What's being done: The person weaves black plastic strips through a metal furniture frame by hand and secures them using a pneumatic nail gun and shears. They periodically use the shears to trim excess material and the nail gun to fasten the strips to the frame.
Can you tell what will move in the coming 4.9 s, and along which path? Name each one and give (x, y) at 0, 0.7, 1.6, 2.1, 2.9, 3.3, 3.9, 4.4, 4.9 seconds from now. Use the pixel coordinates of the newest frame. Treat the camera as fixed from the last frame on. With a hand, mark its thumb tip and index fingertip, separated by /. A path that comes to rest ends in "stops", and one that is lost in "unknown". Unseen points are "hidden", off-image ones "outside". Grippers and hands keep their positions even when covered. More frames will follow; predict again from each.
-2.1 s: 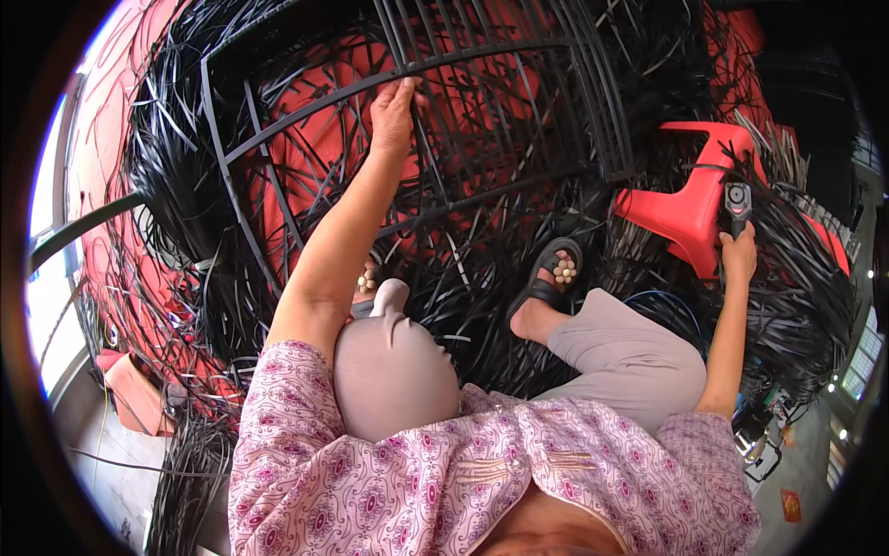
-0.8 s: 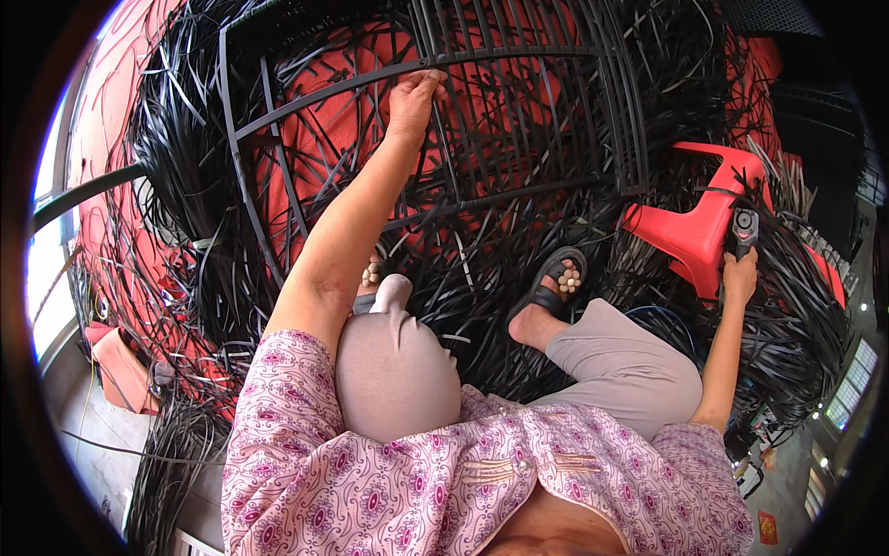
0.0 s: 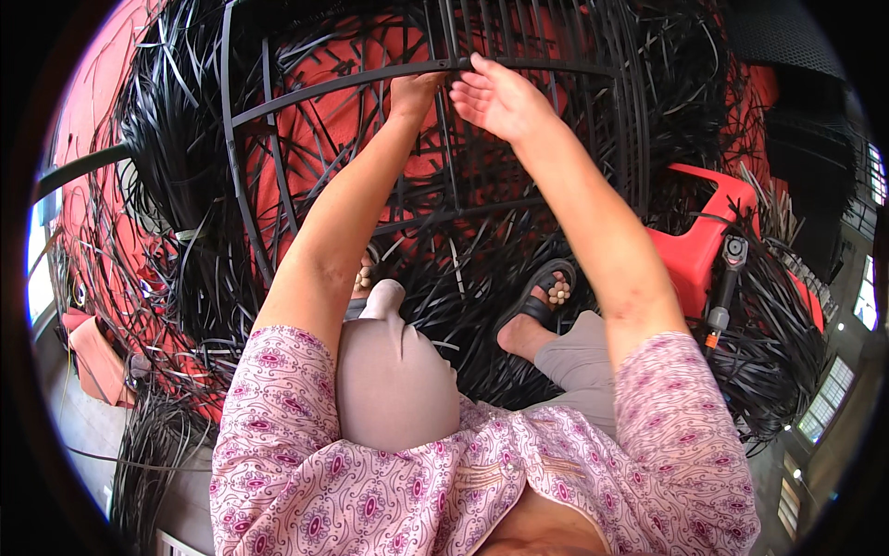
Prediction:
black plastic strip: (447, 78) (444, 93) (442, 56) (445, 56) (449, 50) (448, 45) (473, 16) (440, 55) (450, 39)
left hand: (444, 65)/(446, 68) (434, 127)/(424, 126) (433, 27)/(432, 37) (438, 32)/(435, 40) (453, 28)/(433, 35) (451, 20)/(435, 17) (459, 14)/(458, 20) (437, 37)/(430, 40) (469, 9)/(462, 9)
right hand: (476, 56)/(463, 78) (464, 50)/(452, 63) (464, 51)/(451, 63) (463, 49)/(449, 64) (459, 56)/(448, 67) stops

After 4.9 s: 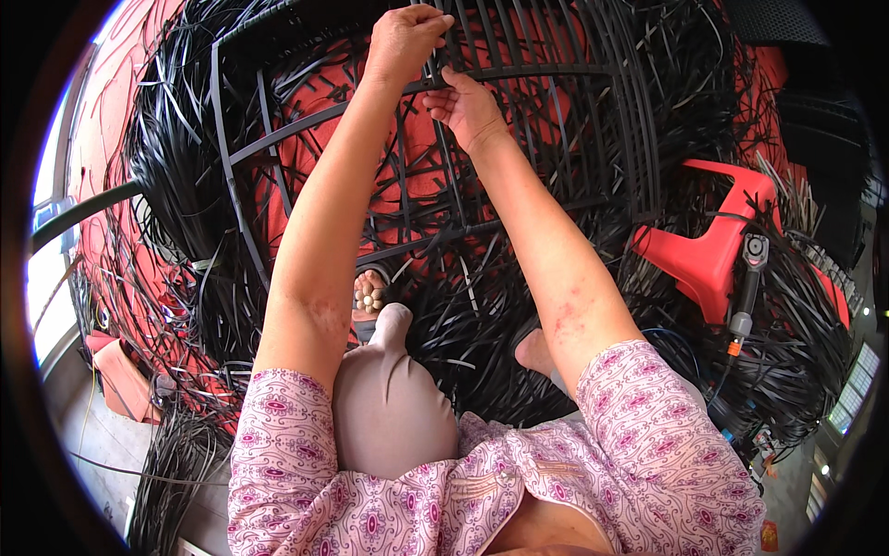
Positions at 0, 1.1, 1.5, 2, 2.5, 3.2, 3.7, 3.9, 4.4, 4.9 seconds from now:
grey pneumatic nail gun: (749, 279) (749, 279) (749, 279) (750, 271) (802, 275) (530, 107) (520, 102) (519, 101) (515, 88) (757, 192)
black plastic strip: (442, 53) (456, 101) (453, 96) (451, 96) (458, 95) (471, 94) (473, 94) (475, 93) (473, 97) (456, 92)
left hand: (457, 19)/(450, 20) (454, 91)/(461, 102) (454, 89)/(458, 92) (455, 91)/(460, 94) (460, 89)/(466, 92) (466, 92)/(474, 94) (470, 93)/(477, 95) (469, 93)/(477, 95) (470, 91)/(477, 98) (457, 88)/(459, 98)
right hand: (450, 68)/(442, 81) (455, 104)/(449, 120) (619, 187)/(627, 168) (736, 291)/(756, 286) (782, 281)/(798, 270) (521, 148)/(528, 129) (514, 137)/(520, 119) (513, 132)/(520, 118) (517, 118)/(525, 110) (753, 211)/(751, 197)

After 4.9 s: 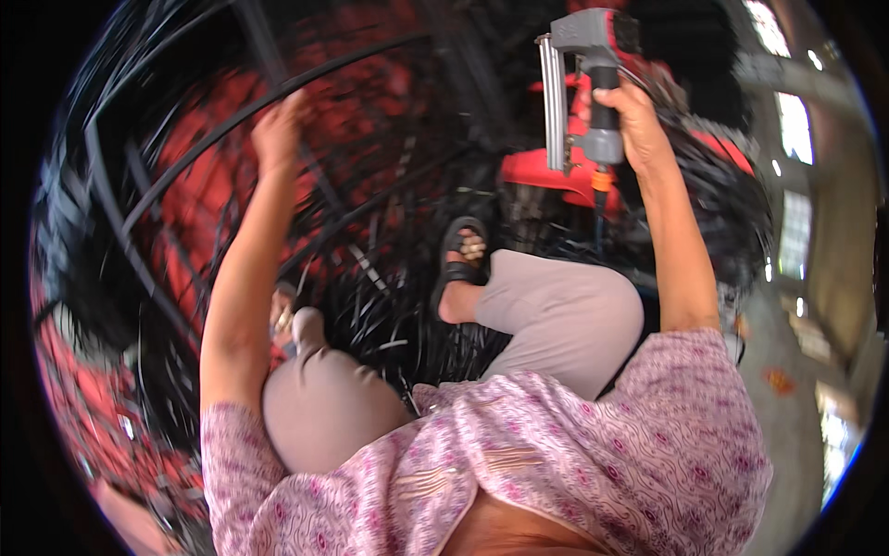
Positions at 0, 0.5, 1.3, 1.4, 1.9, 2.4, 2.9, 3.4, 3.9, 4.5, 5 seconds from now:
grey pneumatic nail gun: (590, 76) (623, 169) stops
pink-handled shears: hidden hidden (669, 322) (672, 326) (695, 340) (805, 456) hidden (520, 47) (369, 62) (329, 71) (328, 68)
black plastic strip: (301, 97) (288, 102) hidden hidden hidden hidden hidden (317, 124) (316, 72) (291, 68) (292, 63)
left hand: (301, 92)/(305, 102) (286, 100)/(291, 110) (226, 330)/(229, 335) (223, 349)/(228, 357) (233, 389)/(241, 396) outside/(527, 545) (735, 528)/(803, 350) (267, 165)/(256, 152) (305, 93)/(306, 82) (290, 49)/(271, 71) (296, 46)/(270, 65)
right hand: (592, 92)/(588, 84) (606, 179)/(628, 171) (670, 322)/(662, 327) (669, 318)/(660, 323) (690, 334)/(688, 331) (773, 399)/(776, 372) (773, 488)/(775, 437) (486, 69)/(460, 43) (382, 88)/(382, 44) (353, 81)/(341, 48) (355, 74)/(346, 52)

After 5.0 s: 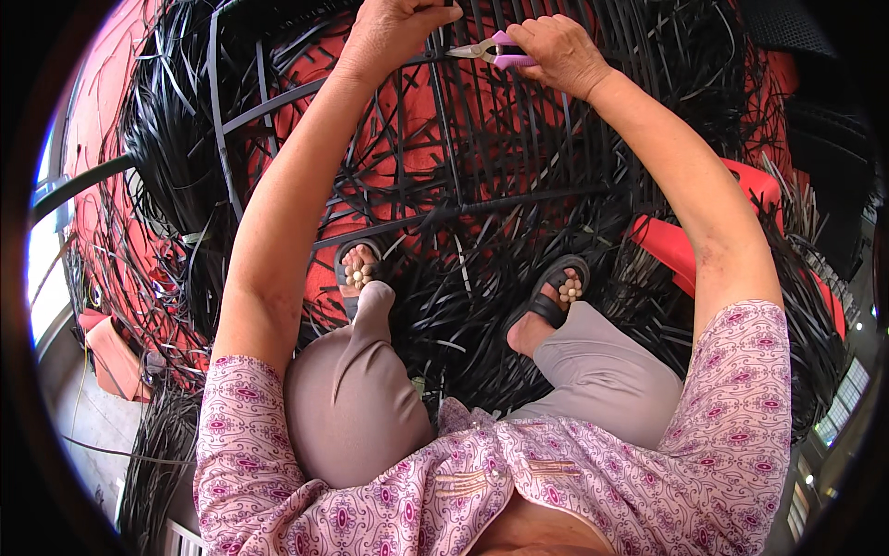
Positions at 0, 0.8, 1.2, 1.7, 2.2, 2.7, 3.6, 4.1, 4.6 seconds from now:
black metal furniture frame: (431, 111) (431, 111) (431, 111) (431, 111) (431, 111) (431, 111) (431, 111) (432, 155) (434, 141)
pink-handled shears: (493, 50) (599, 121) (766, 443) (713, 476) (692, 482) stops
left hand: (461, 11)/(425, 22) (481, 214)/(471, 210) (343, 219)/(342, 217) (245, 352)/(250, 350) outside (514, 530)/(510, 517) (328, 293)/(327, 280) (362, 232)/(361, 220) (356, 241)/(335, 231)
right hand: (519, 64)/(516, 36) (595, 154)/(622, 96) (742, 410)/(775, 420) (712, 453)/(715, 452) (651, 535)/(675, 514) (711, 523)/(723, 509) (682, 304)/(672, 281) (522, 201)/(512, 194) (540, 205)/(537, 190)

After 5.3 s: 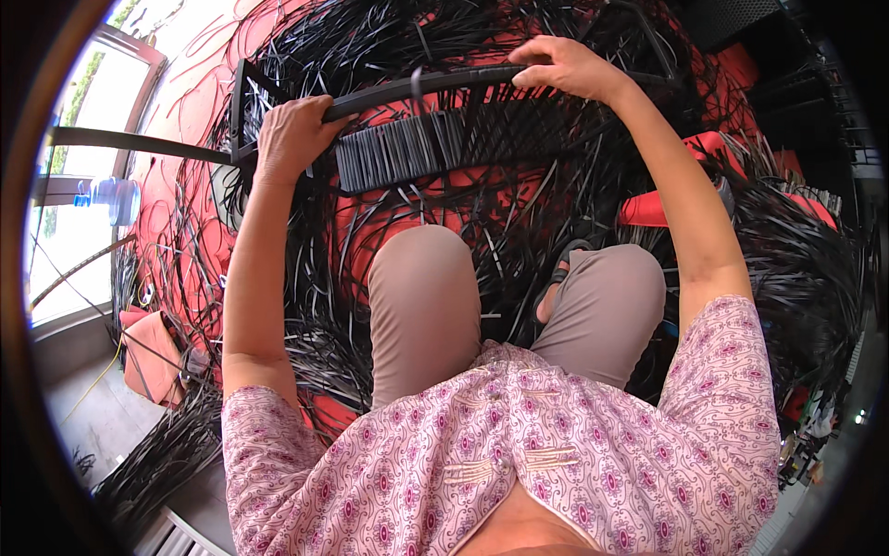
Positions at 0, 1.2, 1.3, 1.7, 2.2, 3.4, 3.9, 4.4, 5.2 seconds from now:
black metal furniture frame: (451, 104) (453, 100) (442, 95) (437, 76) (454, 76) (443, 105) (449, 117) (455, 123) (450, 102)
black plastic strip: (418, 89) (467, 115) (462, 119) (525, 272) (458, 72) (456, 104) (480, 68) (464, 83) (543, 181)
left hand: (348, 116)/(320, 117) (444, 77)/(453, 48) (427, 57)/(439, 29) (416, 4)/outside (435, 49)/(447, 24) (455, 88)/(456, 64) (470, 104)/(440, 94) (479, 114)/(449, 100) (441, 68)/(447, 46)
right hand: (516, 79)/(507, 56) (478, 126)/(465, 125) (467, 137)/(449, 139) (538, 355)/(531, 340) (469, 79)/(480, 70) (459, 111)/(451, 124) (486, 61)/(500, 67) (451, 92)/(466, 101) (541, 225)/(521, 246)

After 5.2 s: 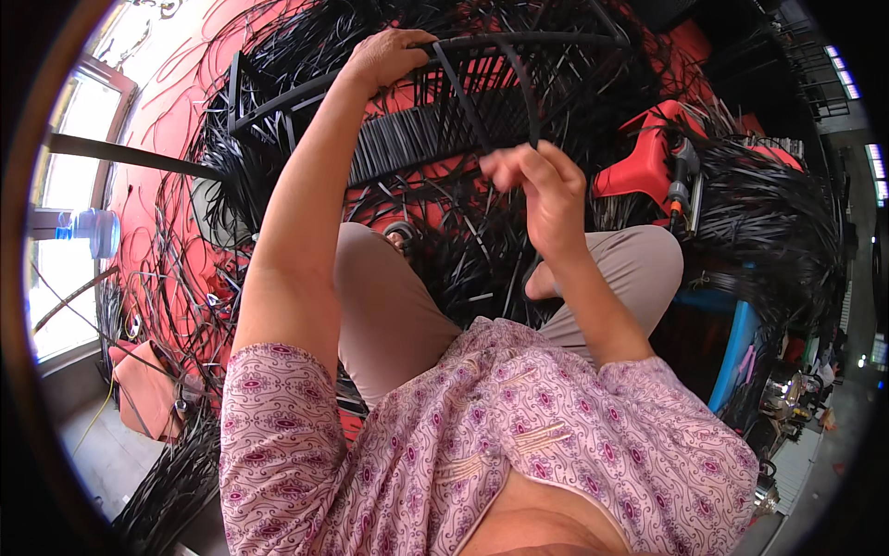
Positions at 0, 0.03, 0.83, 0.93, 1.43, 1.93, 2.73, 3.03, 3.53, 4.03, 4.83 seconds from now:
black plastic strip: (528, 132) (556, 157) (467, 208) (477, 104) (424, 51) (430, 52) (423, 55) (429, 44) (423, 24) (431, 21) (455, 16)
left hand: (424, 57)/(428, 39) (424, 58)/(432, 39) (443, 58)/(429, 43) (443, 61)/(429, 42) (447, 64)/(426, 50) (450, 66)/(428, 50) (444, 66)/(425, 49) (446, 67)/(422, 48) (444, 69)/(411, 41) (439, 66)/(418, 59) (458, 65)/(434, 75)
right hand: (532, 162)/(517, 186) (540, 179)/(528, 205) (474, 234)/(485, 234) (479, 125)/(479, 125) (412, 55)/(420, 64) (410, 56)/(419, 72) (414, 67)/(422, 77) (412, 37)/(409, 38) (413, 4)/outside outside outside

